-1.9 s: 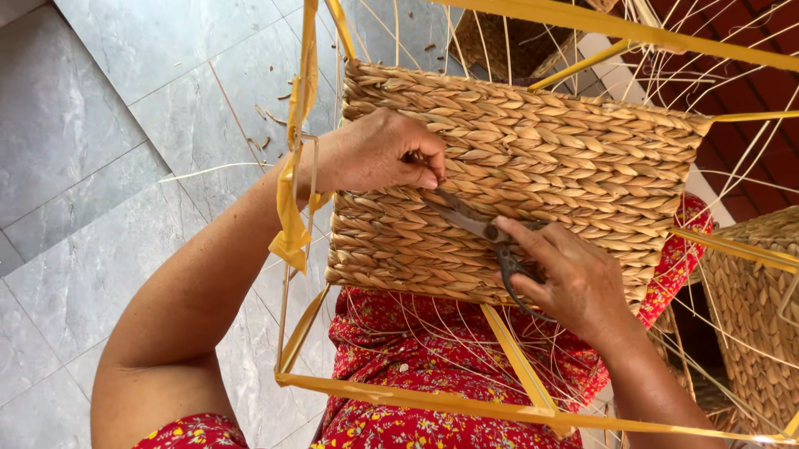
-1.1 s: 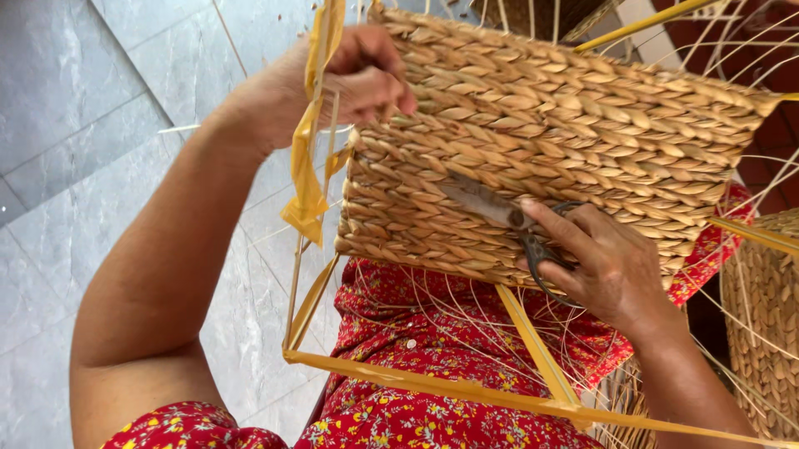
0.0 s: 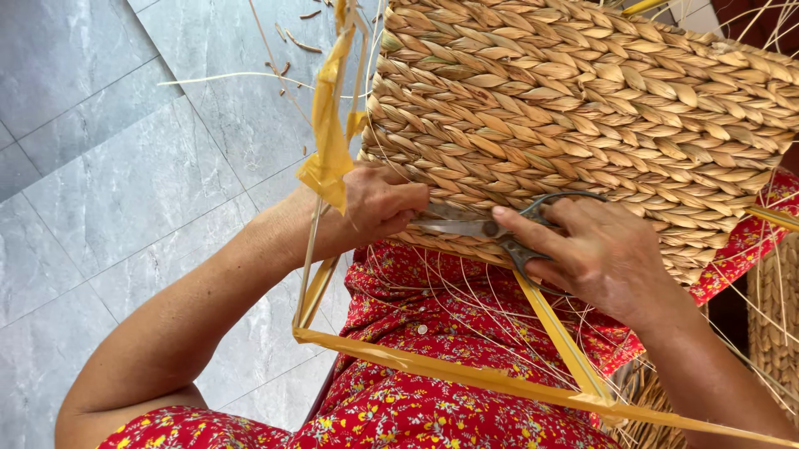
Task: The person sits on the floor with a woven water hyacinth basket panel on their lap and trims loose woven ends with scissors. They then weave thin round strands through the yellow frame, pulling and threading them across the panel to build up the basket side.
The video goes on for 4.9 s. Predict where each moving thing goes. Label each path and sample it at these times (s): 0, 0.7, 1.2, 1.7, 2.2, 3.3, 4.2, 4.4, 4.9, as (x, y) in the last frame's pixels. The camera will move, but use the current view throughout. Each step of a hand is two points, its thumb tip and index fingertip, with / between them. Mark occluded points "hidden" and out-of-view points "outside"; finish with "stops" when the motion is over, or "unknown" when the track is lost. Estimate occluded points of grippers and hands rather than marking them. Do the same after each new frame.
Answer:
metal scissors: (491, 228) (486, 225) (442, 219) (433, 221) (530, 257) (489, 247) (497, 243) (497, 242) (460, 236)
left hand: (405, 212)/(400, 206) (355, 223)/(358, 195) (361, 222)/(362, 202) (361, 201)/(360, 188) (420, 246)/(432, 234) (419, 244)/(413, 234) (401, 232)/(405, 223) (405, 234)/(401, 227) (398, 231)/(393, 222)
right hand: (534, 269)/(498, 213) (528, 267)/(495, 207) (488, 258)/(448, 200) (477, 260)/(440, 208) (563, 303)/(537, 238) (535, 281)/(487, 230) (546, 283)/(499, 222) (545, 282)/(496, 222) (506, 273)/(460, 222)

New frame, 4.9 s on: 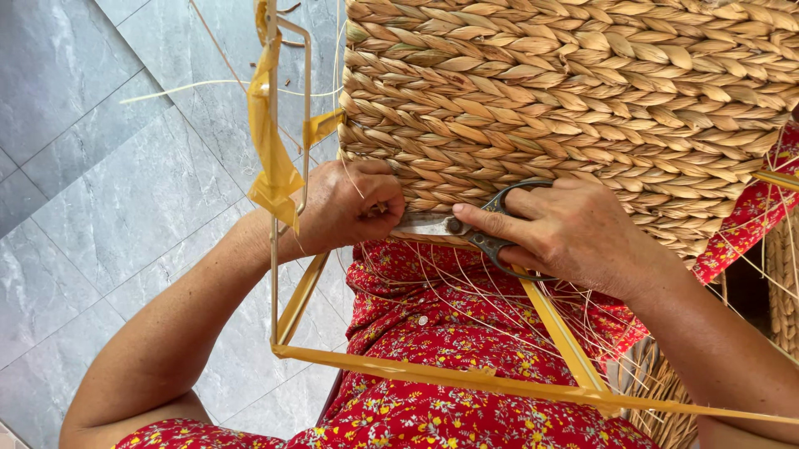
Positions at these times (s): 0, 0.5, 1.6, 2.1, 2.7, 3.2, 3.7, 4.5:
woven basket panel with yellow wire frame: (557, 118) (560, 120) (576, 118) (576, 118) (521, 118) (523, 113) (520, 115) (562, 115)
metal scissors: (454, 224) (593, 177) (562, 163) (606, 146) (572, 187) (563, 177) (613, 179) (624, 167)
left hand: (391, 223)/(384, 215) (371, 246)/(354, 218) (212, 96)/outside (433, 143)/(464, 105) (482, 97)/(484, 86) (520, 100)/(525, 87) (452, 106)/(502, 35) (470, 72)/(503, 17)
right hand: (505, 259)/(454, 210) (605, 226)/(608, 157) (556, 220)/(576, 158) (587, 204)/(626, 143) (569, 244)/(597, 184) (557, 236)/(584, 170) (588, 221)/(638, 177) (597, 213)/(648, 166)

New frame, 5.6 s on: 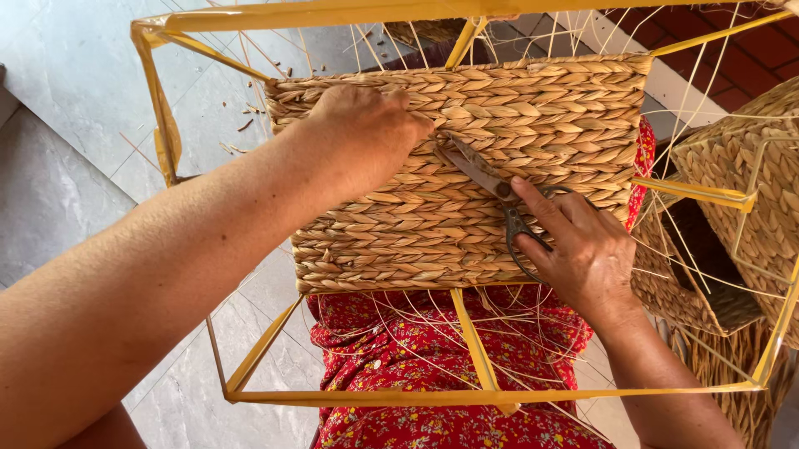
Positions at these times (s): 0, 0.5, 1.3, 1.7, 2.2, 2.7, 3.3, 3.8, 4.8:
woven basket panel with yellow wire frame: (459, 177) (453, 175) (456, 175) (441, 171) (426, 171) (406, 173) (407, 172) (425, 169) (513, 113)
metal scissors: (503, 190) (494, 193) (490, 187) (477, 196) (576, 167) (558, 164) (558, 150) (566, 173) (571, 234)
left hand: (386, 154)/(410, 131) (378, 155)/(419, 135) (387, 153)/(393, 139) (381, 141)/(390, 122) (465, 154)/(487, 130) (529, 78)/(552, 59) (546, 80)/(586, 50) (537, 133)/(572, 103) (297, 210)/(278, 100)
right hand: (518, 242)/(516, 182) (515, 247)/(508, 186) (509, 239)/(499, 181) (495, 244)/(498, 190) (529, 221)/(596, 169) (517, 223)/(582, 168) (535, 200)/(579, 152) (544, 219)/(586, 175) (565, 281)/(590, 240)

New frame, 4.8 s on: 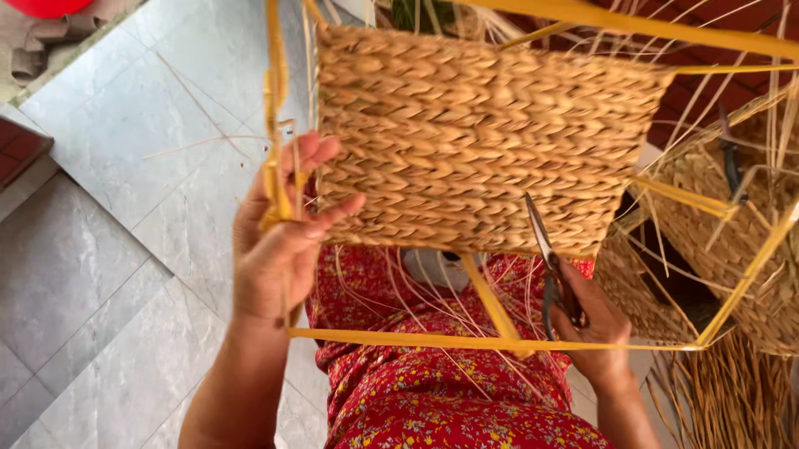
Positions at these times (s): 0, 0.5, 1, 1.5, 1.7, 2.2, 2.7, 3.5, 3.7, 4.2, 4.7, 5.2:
woven basket panel with yellow wire frame: (481, 147) (510, 135) outside (305, 52) (323, 41) (444, 161) (402, 165) (395, 167) (395, 150) (407, 144) (425, 148) (450, 157)
metal scissors: (552, 262) (457, 170) (531, 257) (553, 256) (609, 255) (622, 228) (640, 213) (500, 185) (534, 203) (554, 201) (570, 198) (618, 162)
left hand: (318, 226)/(307, 144) (368, 212)/(359, 122) (284, 185)/(189, 97) (226, 156)/(158, 84) (334, 180)/(323, 120) (394, 299)/(419, 284) (332, 284)/(353, 269) (368, 235)/(379, 226) (362, 235)/(371, 207) (334, 212)/(341, 181) (358, 223)/(369, 187) (374, 231)/(385, 198)
right hand: (553, 307)/(568, 265) (473, 209)/(468, 169) (536, 291)/(548, 252) (553, 282)/(565, 245) (592, 276)/(612, 247) (599, 252)/(609, 226) (623, 231)/(634, 209) (502, 212)/(508, 178) (525, 217)/(529, 187) (544, 215)/(549, 186) (561, 216)/(566, 188) (596, 176)/(621, 150)

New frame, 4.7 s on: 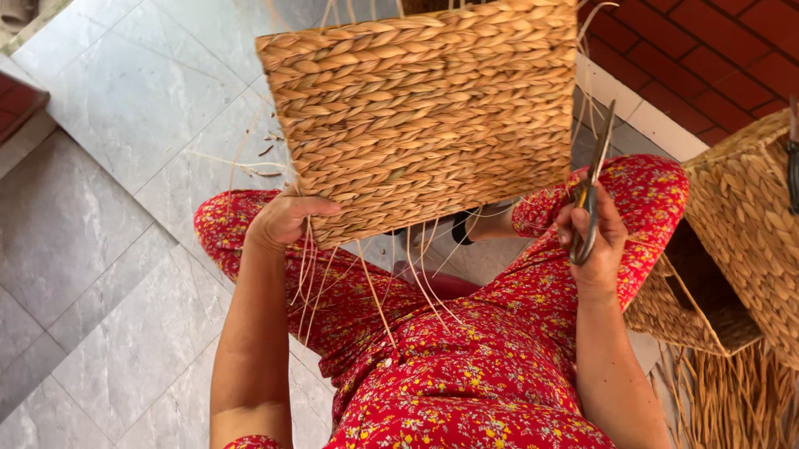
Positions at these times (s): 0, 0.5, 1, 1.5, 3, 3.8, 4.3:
woven basket panel with yellow wire frame: (424, 118) (453, 131) (437, 137) (438, 130) (440, 141) (438, 127) (435, 135)
metal scissors: (589, 187) (652, 146) (604, 139) (601, 140) outside outside hidden
left hand: (342, 203)/(358, 162) (361, 213)/(377, 175) (352, 213)/(363, 171) (332, 154)/(335, 138) (345, 177)/(342, 155) (345, 159)/(347, 145) (340, 158)/(338, 134)
right hand: (577, 208)/(587, 174) (623, 162)/(657, 132) (584, 143)/(603, 116) (583, 143)/(605, 117) outside outside outside

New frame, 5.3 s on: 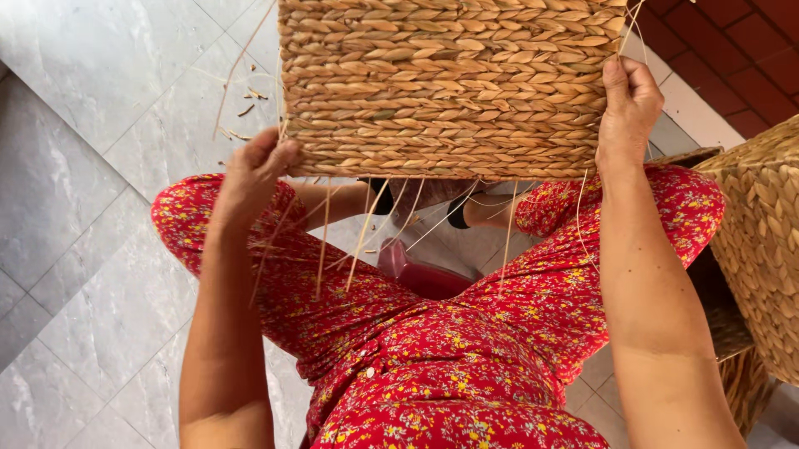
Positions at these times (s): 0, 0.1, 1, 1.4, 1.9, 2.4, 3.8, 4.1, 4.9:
woven basket panel with yellow wire frame: (447, 81) (448, 88) (442, 66) outside (17, 28) outside (85, 12) outside (476, 189)
small dark wooden stool: (424, 193) (424, 193) (424, 193) (424, 193) (445, 123) (438, 124) (432, 119) (440, 119) (440, 119)
left hand: (307, 131)/(305, 111) (272, 141)/(243, 104) (392, 123)/(403, 124) outside outside outside (23, 76)/(19, 114) outside (481, 220)/(489, 191)
right hand: (609, 38)/(601, 47) (606, 46)/(600, 49) (586, 97)/(588, 85) (574, 103)/(575, 75) (498, 106)/(520, 77) (477, 89)/(514, 79) (437, 185)/(432, 176) (455, 153)/(449, 136) (496, 260)/(486, 243)

